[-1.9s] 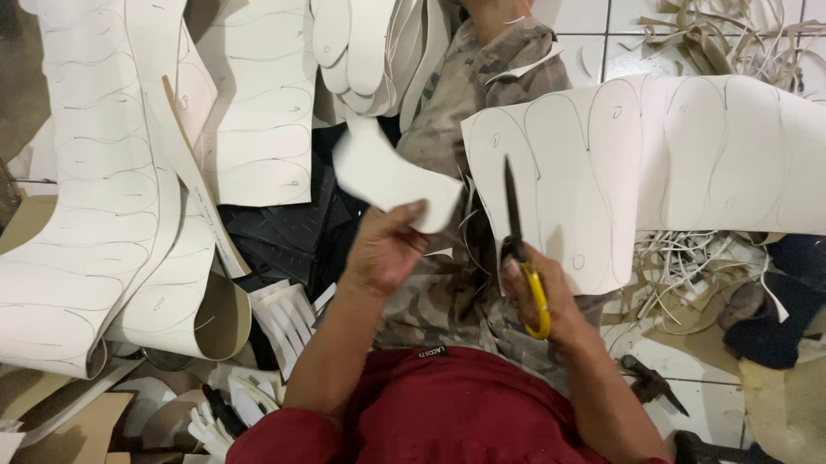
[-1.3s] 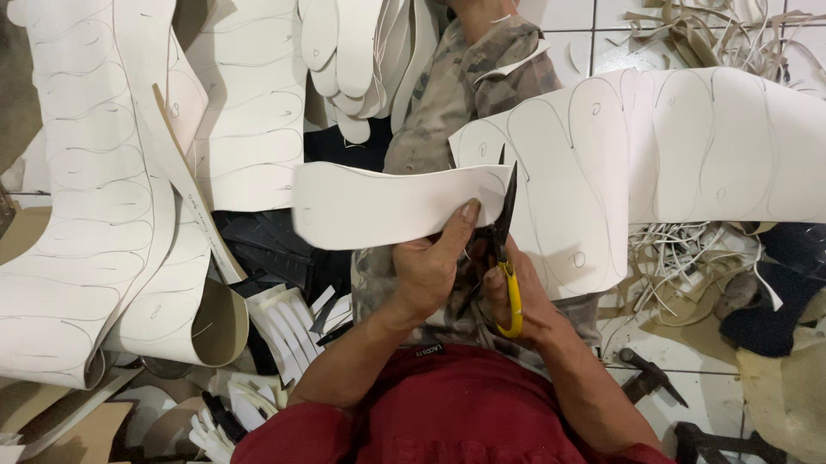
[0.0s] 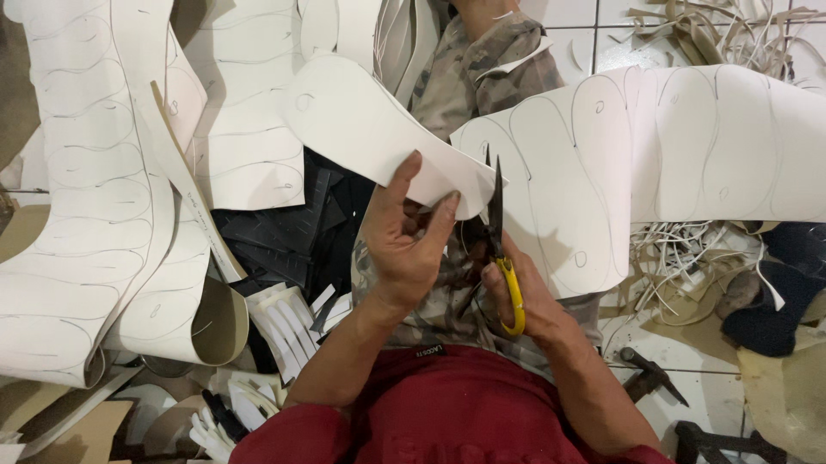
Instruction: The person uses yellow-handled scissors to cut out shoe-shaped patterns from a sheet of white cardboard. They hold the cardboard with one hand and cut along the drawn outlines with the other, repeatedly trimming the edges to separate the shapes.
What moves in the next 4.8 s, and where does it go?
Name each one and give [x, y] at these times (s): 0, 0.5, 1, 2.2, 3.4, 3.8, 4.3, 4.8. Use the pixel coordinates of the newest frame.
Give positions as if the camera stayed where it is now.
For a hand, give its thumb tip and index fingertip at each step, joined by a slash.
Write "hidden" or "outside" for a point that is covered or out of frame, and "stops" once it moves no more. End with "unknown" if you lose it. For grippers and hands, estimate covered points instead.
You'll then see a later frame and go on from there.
yellow-handled scissors: [498, 245] [502, 245] [507, 251] [507, 252] [525, 281] [526, 316] [531, 328] [518, 245]
white cardboard insole cutout: [390, 139] [392, 140] [395, 130] [417, 142] [443, 162] [445, 179] [459, 191] [468, 206]
left hand: [456, 202]/[415, 159] [454, 209]/[416, 165] [441, 209]/[413, 157] [426, 195]/[430, 160] [457, 216]/[439, 162] [451, 206]/[436, 151] [470, 219]/[458, 165] [465, 223]/[464, 180]
right hand: [475, 259]/[479, 219] [497, 261]/[476, 259] [502, 265]/[494, 276] [506, 262]/[503, 274] [505, 284]/[504, 282] [504, 280]/[505, 293] [491, 267]/[488, 276] [514, 262]/[489, 267]

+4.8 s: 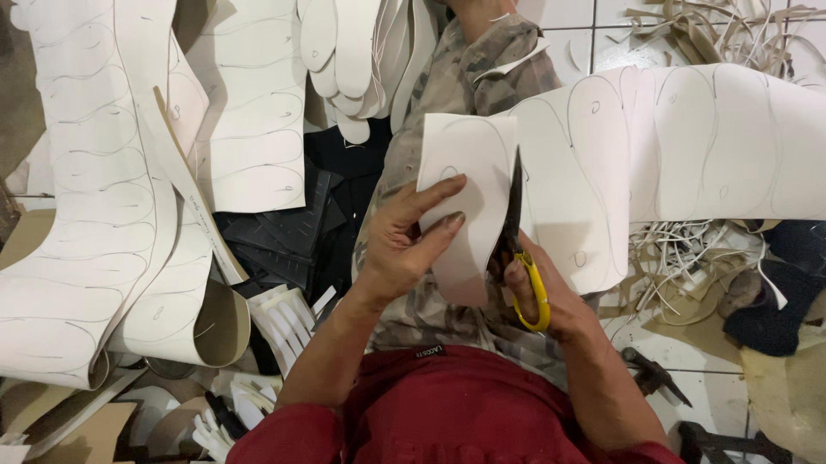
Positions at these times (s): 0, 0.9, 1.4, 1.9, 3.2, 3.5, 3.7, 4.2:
yellow-handled scissors: [515, 245] [509, 247] [520, 243] [520, 245] [521, 250] [524, 254] [526, 256] [525, 263]
white cardboard insole cutout: [465, 206] [447, 213] [463, 233] [441, 240] [425, 249] [413, 251] [409, 254] [405, 270]
left hand: [462, 223]/[460, 180] [448, 216]/[444, 178] [471, 232]/[475, 192] [456, 234]/[464, 191] [448, 244]/[470, 198] [435, 244]/[463, 200] [435, 245]/[464, 200] [426, 262]/[468, 225]
right hand: [511, 262]/[488, 267] [503, 261]/[497, 276] [512, 253]/[484, 240] [515, 259]/[513, 275] [517, 268]/[511, 285] [520, 272]/[520, 281] [522, 274]/[524, 282] [517, 289]/[527, 286]

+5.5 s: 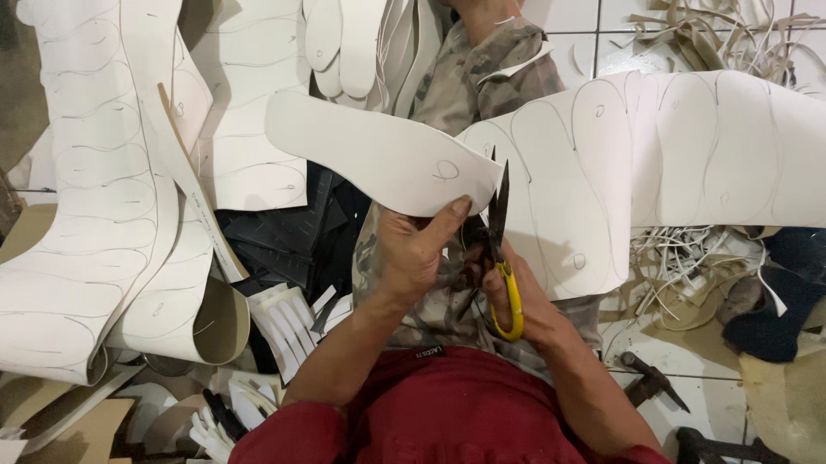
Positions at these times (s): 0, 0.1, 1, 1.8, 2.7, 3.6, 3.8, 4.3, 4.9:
yellow-handled scissors: [498, 250] [499, 247] [510, 248] [510, 251] [516, 252] [523, 246] [524, 250] stops
white cardboard insole cutout: [385, 155] [401, 160] [395, 171] [401, 128] [391, 121] [413, 127] stops
left hand: [471, 203]/[451, 167] [479, 205]/[459, 170] [492, 211]/[475, 181] [463, 201]/[411, 138] [455, 208]/[425, 150] [465, 220]/[450, 165] [464, 222]/[448, 165] [458, 220]/[451, 168] [459, 222]/[454, 175]
right hand: [492, 268]/[469, 236] [491, 264]/[471, 225] [489, 262]/[478, 226] [505, 262]/[497, 277] [510, 264]/[499, 279] [514, 257]/[507, 265] [517, 259]/[511, 274] [513, 270]/[510, 276] [515, 265]/[512, 279]

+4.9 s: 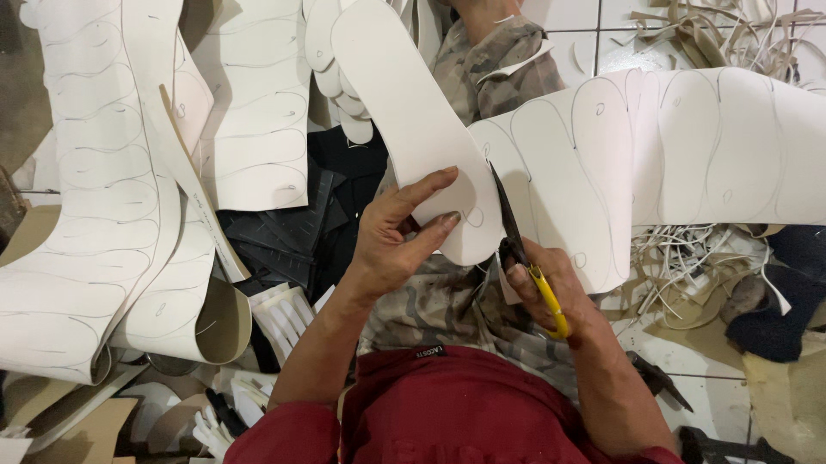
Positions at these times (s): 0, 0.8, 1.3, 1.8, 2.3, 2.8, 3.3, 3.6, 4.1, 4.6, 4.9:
yellow-handled scissors: [520, 253] [627, 229] [619, 230] [617, 231] [636, 246] [664, 266] [725, 300] stops
white cardboard insole cutout: [416, 131] [405, 117] [373, 46] [373, 46] [373, 46] [373, 46] [373, 46] [373, 46] [373, 46] [373, 31] [361, 28]
left hand: [456, 222]/[450, 175] [400, 187]/[353, 109] [421, 191]/[395, 158] [440, 214]/[403, 171] [440, 222]/[407, 177] [444, 219]/[411, 175] [433, 198]/[404, 168] [411, 146]/[402, 139] [414, 135]/[420, 117] [368, 82]/[355, 59] [430, 170]/[415, 144]
right hand: [513, 265]/[511, 279] [645, 232]/[588, 255] [630, 236]/[579, 253] [624, 227]/[583, 254] [635, 245]/[594, 265] [650, 269]/[615, 282] [688, 296]/[664, 306] [684, 294]/[659, 307] [695, 306]/[658, 318] [686, 293]/[666, 318] [683, 291]/[664, 319]

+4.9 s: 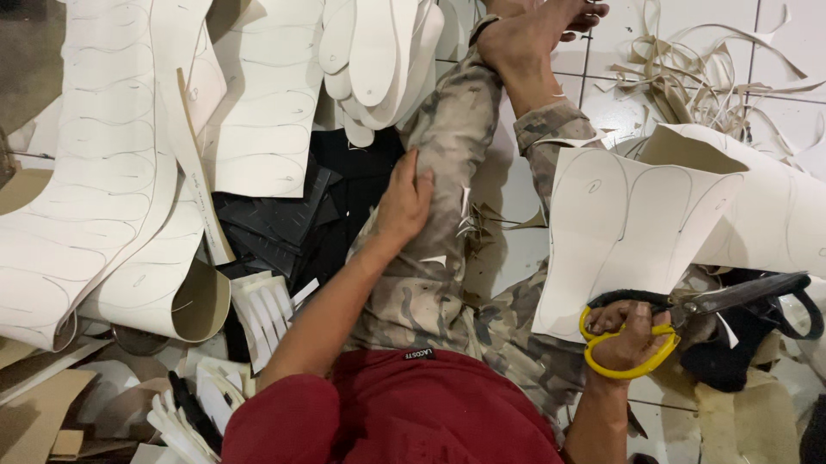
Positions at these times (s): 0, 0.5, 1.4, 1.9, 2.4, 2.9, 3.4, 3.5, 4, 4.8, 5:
yellow-handled scissors: [674, 312] [675, 314] [651, 321] [653, 321] [647, 324] [658, 324] [814, 449] [813, 442] [763, 376] [752, 364] [757, 400]
long white cardboard sheet with drawn outlines: [681, 206] [681, 206] [681, 206] [681, 206] [681, 206] [703, 231] [716, 278] [720, 284] [734, 288] [708, 258] [722, 266]
bunch of thin cardboard scraps: [479, 226] [479, 226] [481, 217] [535, 195] [526, 201] [521, 199] hidden hidden hidden hidden hidden
left hand: [426, 174]/[414, 149] [441, 220]/[419, 176] [477, 239]/[490, 206] [536, 223]/[544, 173] [508, 244]/[523, 228] [581, 291]/[568, 266] [579, 328]/[585, 296] [587, 339]/[596, 296] [605, 351]/[605, 323] [590, 322]/[583, 270] [601, 341]/[609, 309]
right hand: [643, 304]/[625, 330] [642, 305]/[620, 318] [621, 315]/[622, 314] [617, 315]/[625, 310] [612, 318]/[629, 309] [615, 322]/[632, 311] [770, 421]/[734, 441] [771, 415]/[737, 434] [749, 384]/[719, 385] [667, 346]/[669, 344] [659, 323]/[666, 320]

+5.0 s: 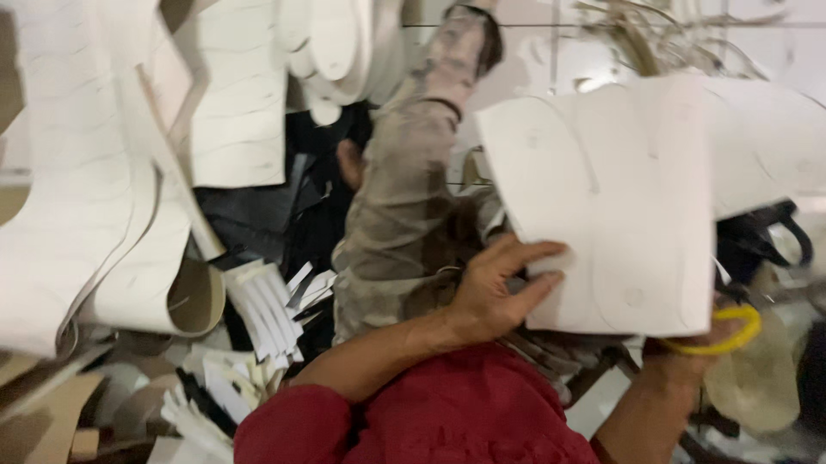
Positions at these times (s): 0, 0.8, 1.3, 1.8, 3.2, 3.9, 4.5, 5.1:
yellow-handled scissors: [725, 316] [703, 275] [658, 286] [540, 337] [529, 307] stops
long white cardboard sheet with drawn outlines: [658, 187] [607, 168] [597, 163] [611, 155] [588, 180] stops
left hand: [556, 278]/[558, 246] [521, 265]/[516, 221] [488, 223]/[489, 168] [510, 213]/[508, 160] [506, 232]/[502, 182] [507, 247]/[501, 195] [488, 208]/[482, 166] [488, 217]/[480, 172]
right hand: [628, 260]/[634, 256] [645, 236]/[685, 226] [629, 274]/[624, 284] [528, 344]/[521, 350] [520, 319]/[512, 329] [512, 310]/[502, 301] [516, 314]/[512, 329] [517, 320]/[505, 297]

